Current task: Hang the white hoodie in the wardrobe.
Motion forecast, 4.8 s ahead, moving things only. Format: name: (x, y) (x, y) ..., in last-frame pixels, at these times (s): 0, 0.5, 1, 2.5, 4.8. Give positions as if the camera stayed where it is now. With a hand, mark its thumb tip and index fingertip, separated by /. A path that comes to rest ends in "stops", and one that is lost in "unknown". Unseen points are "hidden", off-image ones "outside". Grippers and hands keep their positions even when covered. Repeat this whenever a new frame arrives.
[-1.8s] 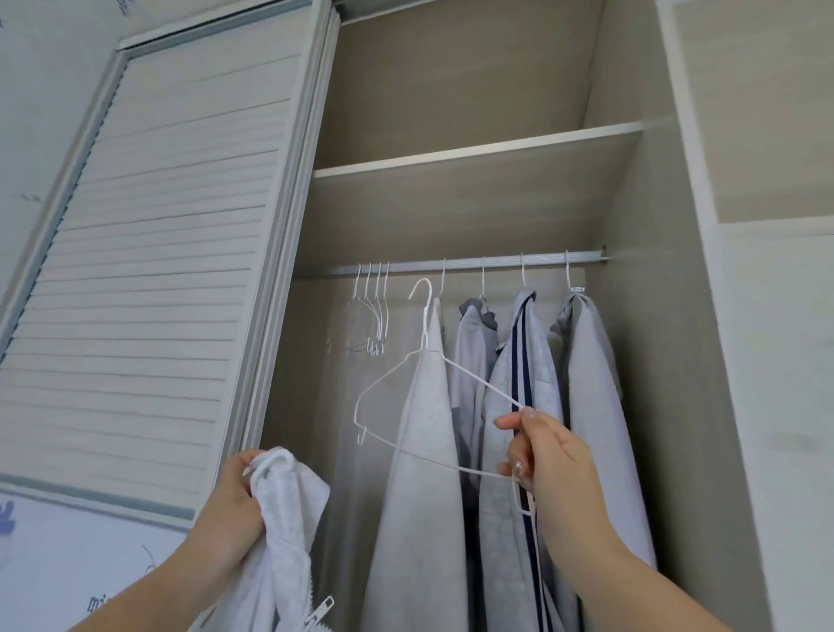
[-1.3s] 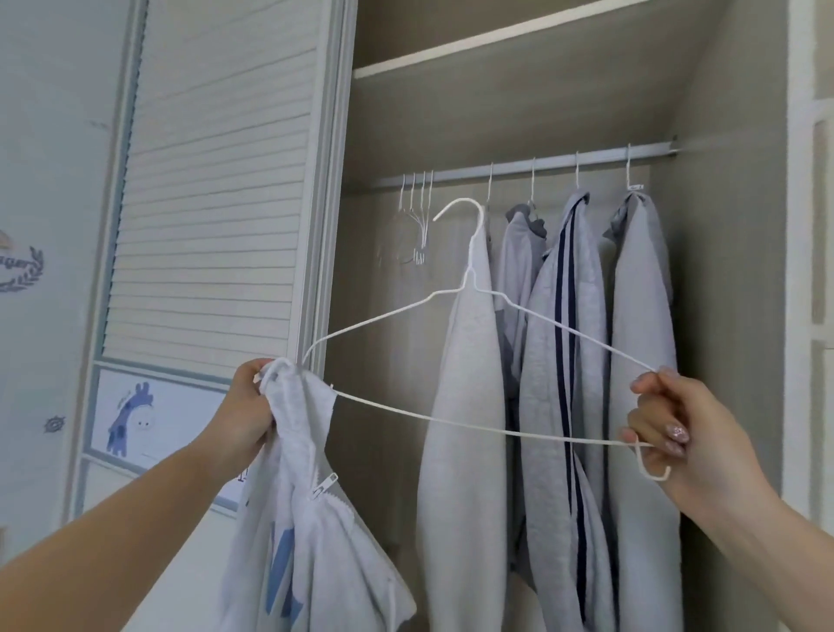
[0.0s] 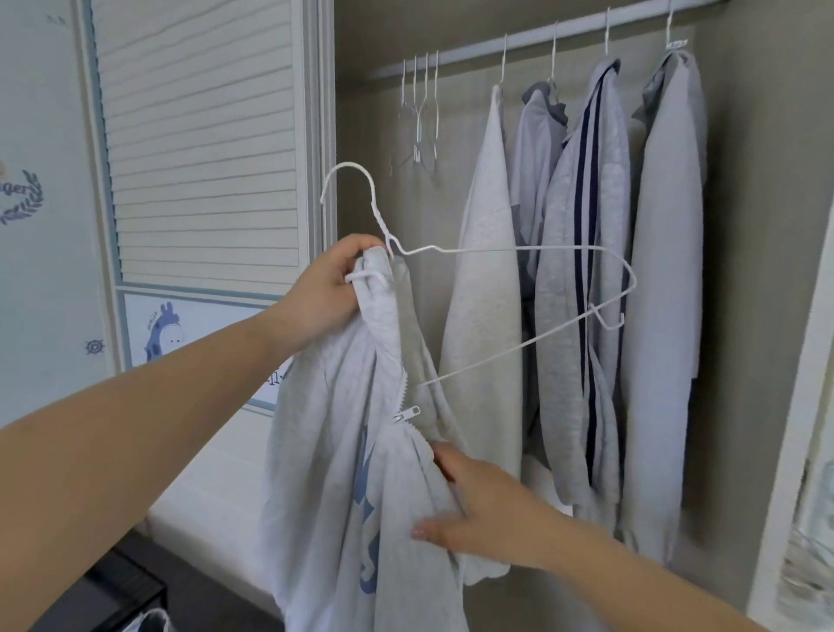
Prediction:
white zip hoodie with blue letters: (365, 482) (350, 526) (418, 543) (446, 528) (469, 218)
white wire hanger: (424, 293) (345, 329) (389, 415) (488, 346) (467, 110)
left hand: (362, 282)/(385, 256) (275, 326)/(306, 270) (350, 406)/(395, 372) (394, 350)/(417, 340) (477, 131)/(477, 121)
right hand: (408, 532)/(401, 445) (476, 485)/(483, 483) (528, 404)/(530, 384) (527, 379)/(513, 375) (458, 117)/(460, 123)

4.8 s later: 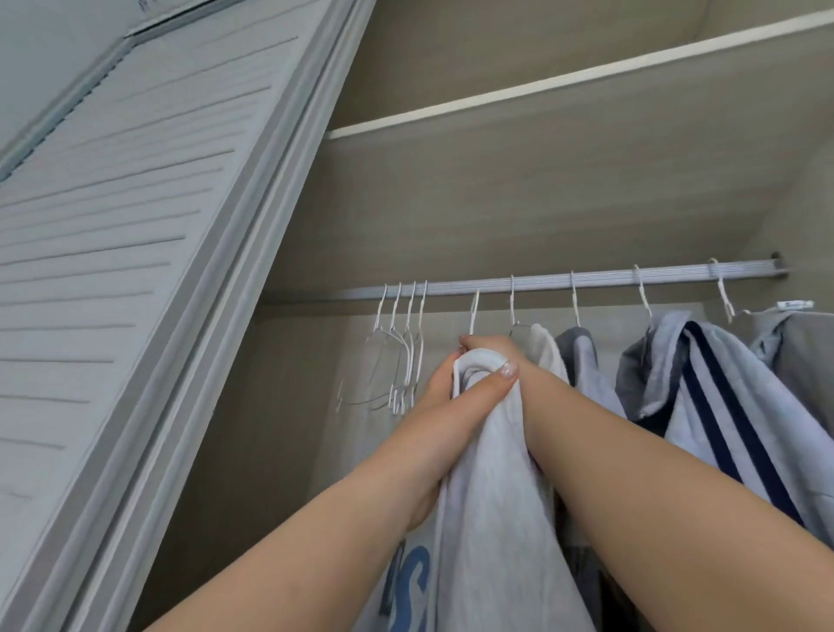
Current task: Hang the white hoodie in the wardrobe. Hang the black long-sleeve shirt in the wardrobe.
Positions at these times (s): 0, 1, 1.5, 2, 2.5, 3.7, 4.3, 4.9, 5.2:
white zip hoodie with blue letters: (489, 528) (493, 445) (509, 515) outside hidden hidden hidden hidden hidden
white wire hanger: (474, 332) (478, 319) (498, 312) (498, 312) hidden hidden hidden hidden hidden
left hand: (521, 362)/(509, 345) (509, 372)/(500, 342) (511, 439)/(487, 398) outside/(381, 549) unknown
right hand: (459, 339)/(463, 348) (471, 326)/(468, 336) (512, 351)/(495, 352) (438, 600)/(466, 509) unknown

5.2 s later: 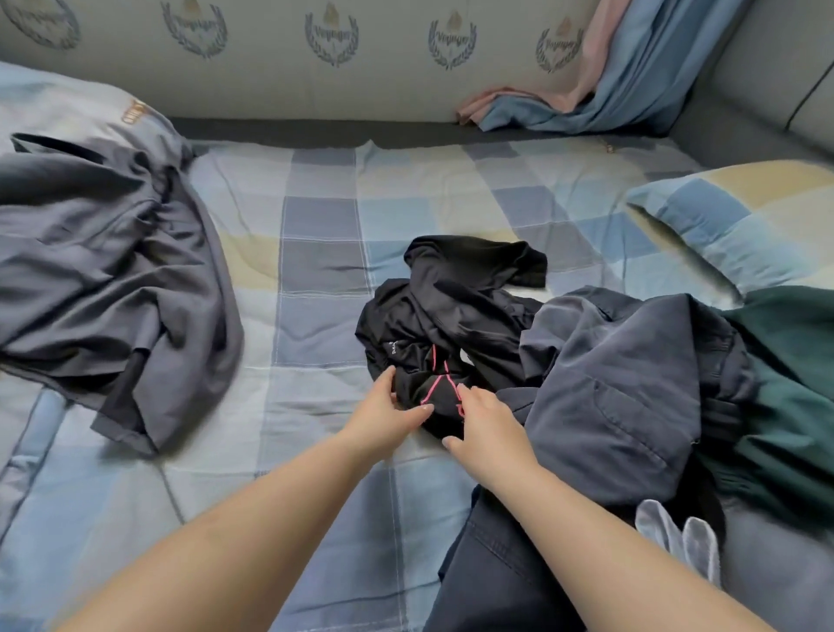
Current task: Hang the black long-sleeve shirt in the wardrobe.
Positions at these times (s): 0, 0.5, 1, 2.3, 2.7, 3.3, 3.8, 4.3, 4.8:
black long-sleeve shirt: (443, 332) (441, 333) (264, 284) hidden hidden hidden hidden hidden hidden
left hand: (434, 407)/(399, 365) (410, 391)/(402, 408) unknown
right hand: (443, 432)/(460, 376) (452, 422)/(445, 400) unknown

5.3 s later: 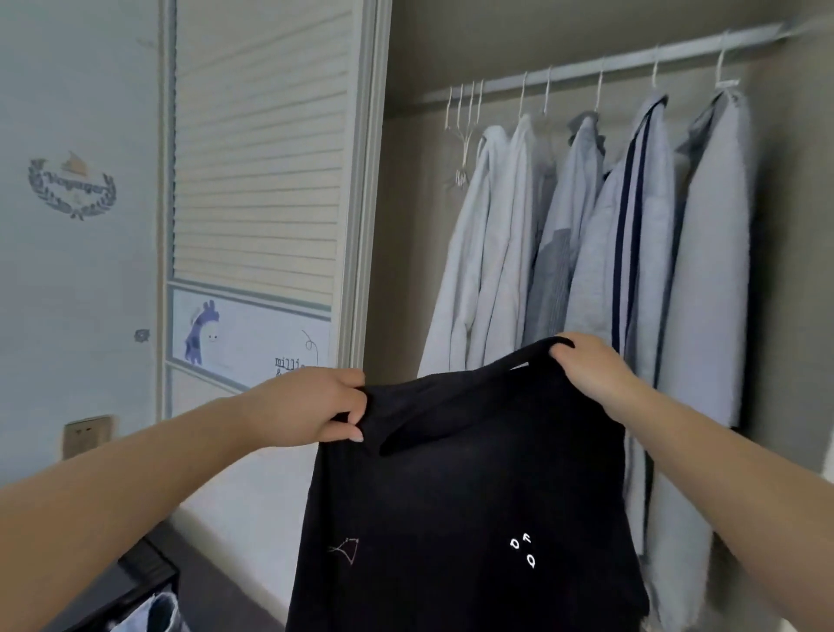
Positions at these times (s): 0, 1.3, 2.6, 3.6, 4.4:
black long-sleeve shirt: (469, 508) (412, 257) (413, 242) (384, 405) (367, 487)
white wire hanger: (472, 137) (479, 134) (483, 139) (448, 259) (480, 341)
left hand: (360, 430)/(346, 421) (421, 223)/(421, 225) (433, 236)/(427, 233) (381, 290)/(391, 284) (385, 339)/(403, 333)
right hand: (555, 347)/(544, 361) (467, 133)/(467, 130) (492, 114)/(491, 129) (579, 255)/(559, 265) (635, 333)/(612, 344)

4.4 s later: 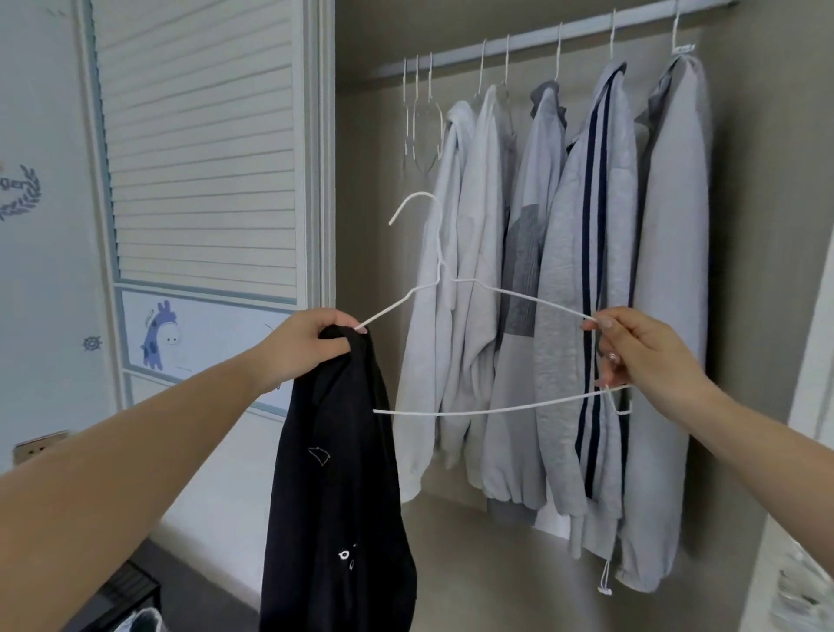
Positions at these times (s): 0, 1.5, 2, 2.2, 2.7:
black long-sleeve shirt: (339, 502) (271, 500) (306, 518) (335, 518) (421, 522)
white wire hanger: (450, 339) (372, 293) (314, 325) (335, 335) (405, 317)
left hand: (346, 340)/(366, 333) (275, 287)/(293, 286) (212, 333)/(237, 329) (239, 344)/(258, 334) (328, 325)/(349, 317)
right hand: (601, 316)/(579, 329) (314, 482)/(307, 446) (459, 427)/(475, 416) (490, 412)/(496, 404) (467, 373)/(459, 370)

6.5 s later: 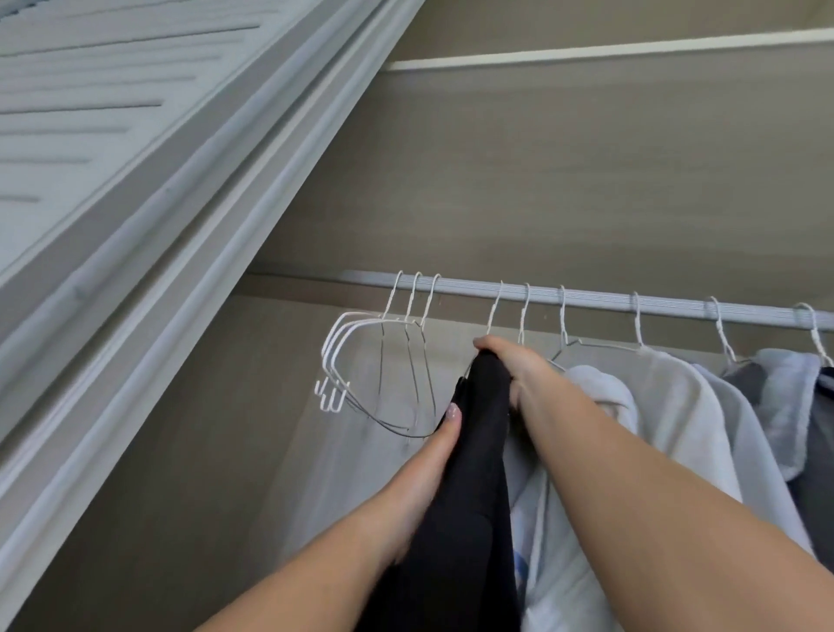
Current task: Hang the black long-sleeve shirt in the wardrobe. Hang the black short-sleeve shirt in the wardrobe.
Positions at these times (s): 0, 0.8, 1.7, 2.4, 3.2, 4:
black long-sleeve shirt: (463, 521) outside hidden hidden hidden hidden
white wire hanger: (487, 336) (586, 329) hidden hidden hidden hidden
left hand: (414, 400)/(417, 393) (537, 523)/(558, 547) unknown
right hand: (465, 344)/(472, 357) (500, 430)/(537, 368) unknown

